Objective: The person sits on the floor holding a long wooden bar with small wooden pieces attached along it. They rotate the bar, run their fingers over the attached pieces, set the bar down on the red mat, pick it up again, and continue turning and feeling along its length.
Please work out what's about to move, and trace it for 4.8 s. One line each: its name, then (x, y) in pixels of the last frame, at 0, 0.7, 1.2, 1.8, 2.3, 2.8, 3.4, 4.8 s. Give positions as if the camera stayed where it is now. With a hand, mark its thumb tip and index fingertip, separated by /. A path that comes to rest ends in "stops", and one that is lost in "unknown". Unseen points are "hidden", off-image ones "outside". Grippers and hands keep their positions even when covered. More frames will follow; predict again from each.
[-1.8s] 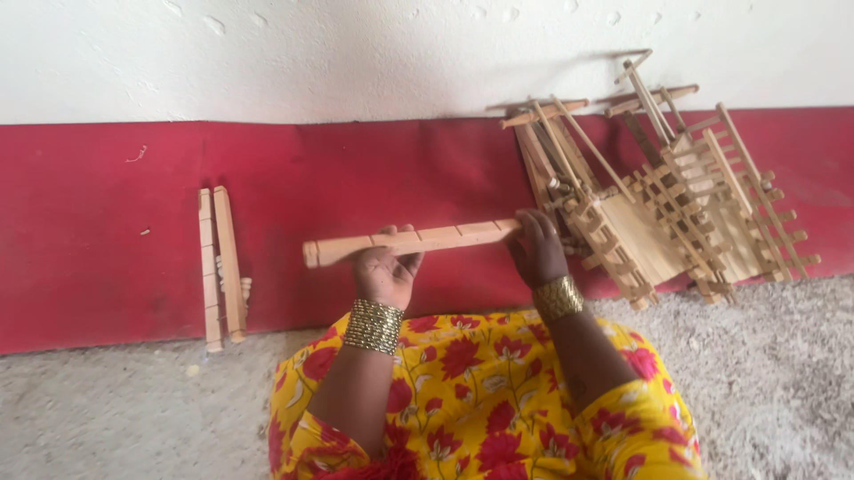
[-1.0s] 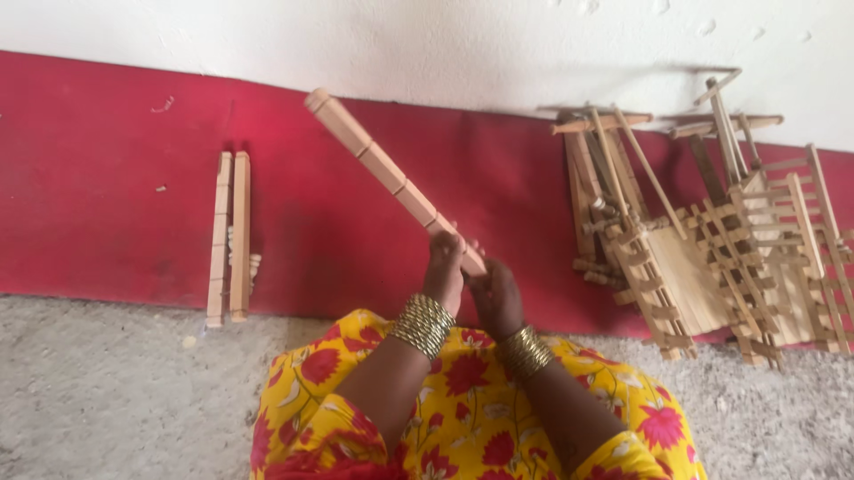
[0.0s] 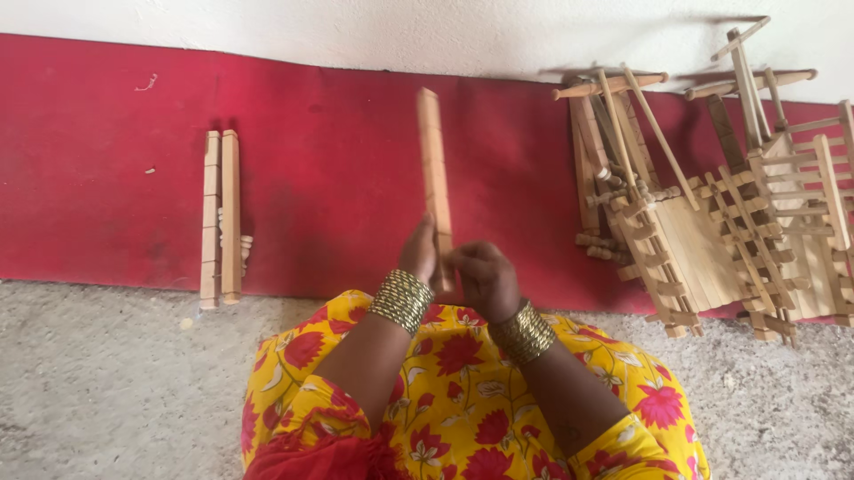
long grooved wooden bar: (436, 193) (467, 218) (468, 231) (468, 250) (462, 240) (455, 225) (453, 229) (453, 233)
left hand: (425, 215)/(447, 228) (448, 230)/(466, 238) (453, 234)/(469, 240) (451, 242)/(472, 236) (440, 232)/(459, 230) (458, 229)/(451, 218) (447, 224)/(445, 221) (456, 220)/(451, 225)
right hand: (465, 260)/(449, 255) (473, 255)/(464, 248) (468, 257)/(462, 250) (488, 239)/(485, 232) (476, 255)/(473, 250) (501, 225)/(497, 221) stops

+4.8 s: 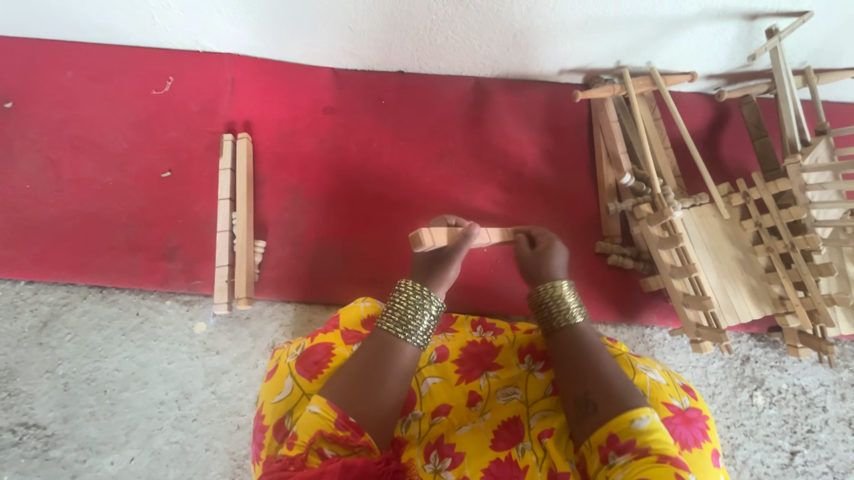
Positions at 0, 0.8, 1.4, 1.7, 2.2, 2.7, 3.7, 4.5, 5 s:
left hand: (474, 226)/(468, 230) (466, 236)/(464, 232) (473, 241)/(473, 235) (471, 239)/(472, 234) (469, 240)/(468, 234) (460, 232)/(461, 229) (454, 232)/(455, 227) (454, 224)/(443, 216) (438, 217)/(431, 215)
right hand: (518, 232)/(517, 229) (488, 241)/(483, 240) (499, 235)/(492, 231) (500, 238)/(494, 235) (516, 236)/(513, 232) (510, 241)/(510, 241) (527, 232)/(529, 231) (553, 239)/(554, 234) (548, 235)/(549, 234)

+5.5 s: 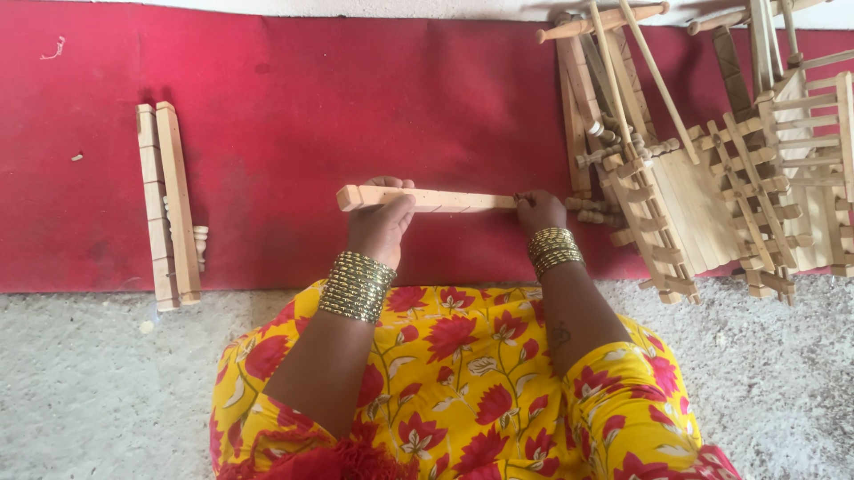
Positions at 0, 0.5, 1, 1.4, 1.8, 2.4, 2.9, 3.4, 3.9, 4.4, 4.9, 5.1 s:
long grooved wooden bar: (435, 201) (436, 203) (429, 191) (431, 188) (439, 184) (443, 183) (439, 191) (449, 197) (448, 196) (443, 196) stops
left hand: (409, 197)/(396, 182) (431, 194)/(425, 189) (370, 168)/(405, 168) (375, 161)/(409, 156) (377, 154)/(413, 152) (387, 161)/(412, 155) (407, 168)/(419, 174) (435, 190)/(428, 172) (427, 192)/(425, 171) (422, 191)/(422, 171) stops
right hand: (513, 193)/(516, 192) (468, 199)/(467, 195) (447, 204)/(445, 195) (452, 193)/(448, 185) (402, 168)/(396, 162) (479, 182)/(478, 177) (450, 183)/(447, 178) (503, 194)/(498, 184) (503, 197)/(504, 192) (502, 188)/(492, 187) (490, 193)/(501, 182) (499, 194)/(499, 189)

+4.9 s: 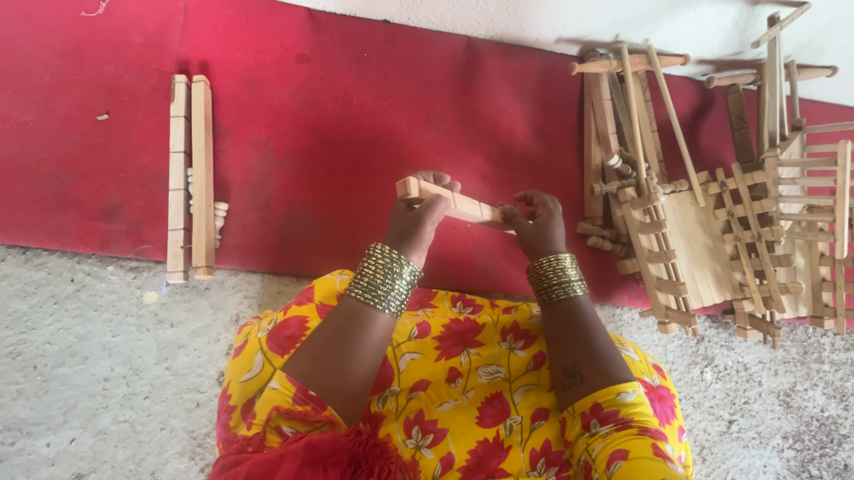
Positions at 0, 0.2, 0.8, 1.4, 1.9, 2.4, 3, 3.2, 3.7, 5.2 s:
long grooved wooden bar: (462, 207) (460, 207) (465, 206) (459, 204) (461, 206) (468, 204) (471, 207) (471, 204) (461, 204) (352, 184)
left hand: (443, 201)/(443, 179) (442, 200)/(442, 179) (449, 198)/(447, 181) (445, 188)/(438, 178) (439, 188)/(434, 181) (454, 188)/(450, 183) (473, 212)/(470, 175) (463, 197)/(457, 177) (456, 198)/(453, 193) (407, 185)/(404, 169)
right hand: (505, 210)/(517, 201) (512, 212)/(513, 207) (511, 212)/(510, 211) (510, 222)/(507, 200) (494, 239)/(498, 198) (469, 231)/(478, 197) (475, 225)/(482, 190) (496, 219)/(513, 190) (487, 214)/(495, 189) (485, 201)/(491, 180)

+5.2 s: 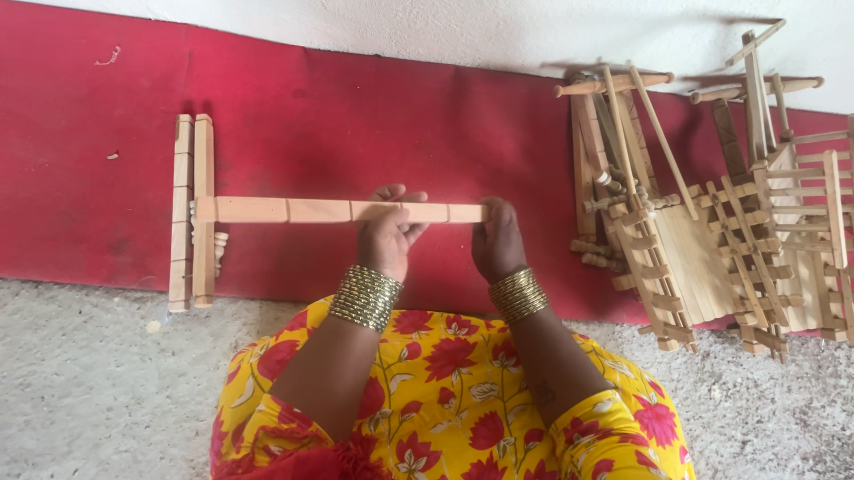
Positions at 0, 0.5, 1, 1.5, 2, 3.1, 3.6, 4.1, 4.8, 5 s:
long grooved wooden bar: (350, 211) (324, 154) (376, 150) (463, 219) (447, 214) (415, 217) (464, 247) (440, 255) (418, 241) (392, 194)
left hand: (403, 209)/(399, 194) (373, 188)/(384, 175) (379, 189)/(399, 181) (451, 222)/(472, 238) (432, 211)/(455, 222) (395, 208)/(413, 223) (459, 264)/(464, 265) (441, 251)/(452, 257) (409, 221)/(452, 245) (384, 198)/(431, 216)
right hand: (482, 222)/(486, 201) (433, 266)/(430, 234) (405, 286)/(416, 226) (464, 232)/(474, 192) (451, 252)/(467, 195) (427, 288)/(424, 219) (497, 219)/(497, 172) (483, 236)/(463, 199) (472, 230)/(469, 208) (467, 223)/(479, 208)

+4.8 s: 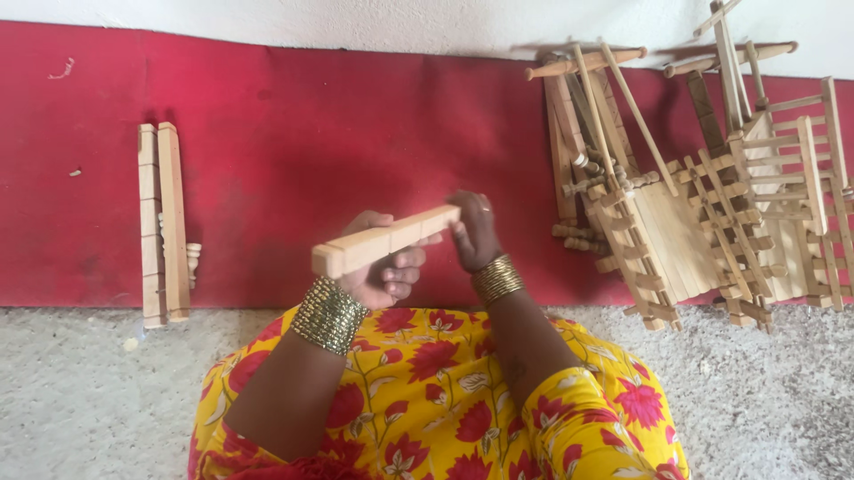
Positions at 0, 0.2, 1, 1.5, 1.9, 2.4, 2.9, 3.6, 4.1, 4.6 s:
long grooved wooden bar: (398, 236) (370, 190) (309, 150) (354, 136) (343, 144) (376, 150) (390, 161) (421, 190) (425, 210) (426, 239)
left hand: (385, 217)/(430, 238) (358, 196)/(410, 210) (340, 189)/(376, 178) (371, 178)/(397, 179) (354, 171)/(390, 167) (385, 180)/(414, 182) (397, 190)/(425, 196) (410, 210)/(441, 218) (408, 202)/(433, 227) (423, 224)/(426, 239)
right hand: (452, 222)/(449, 199) (447, 214)/(460, 198) (404, 258)/(413, 255) (408, 266)/(409, 263) (454, 226)/(430, 232) (466, 243)/(457, 233) (454, 230)/(452, 224) (428, 238)/(427, 230) (437, 242)/(422, 236) (451, 234)/(437, 228)

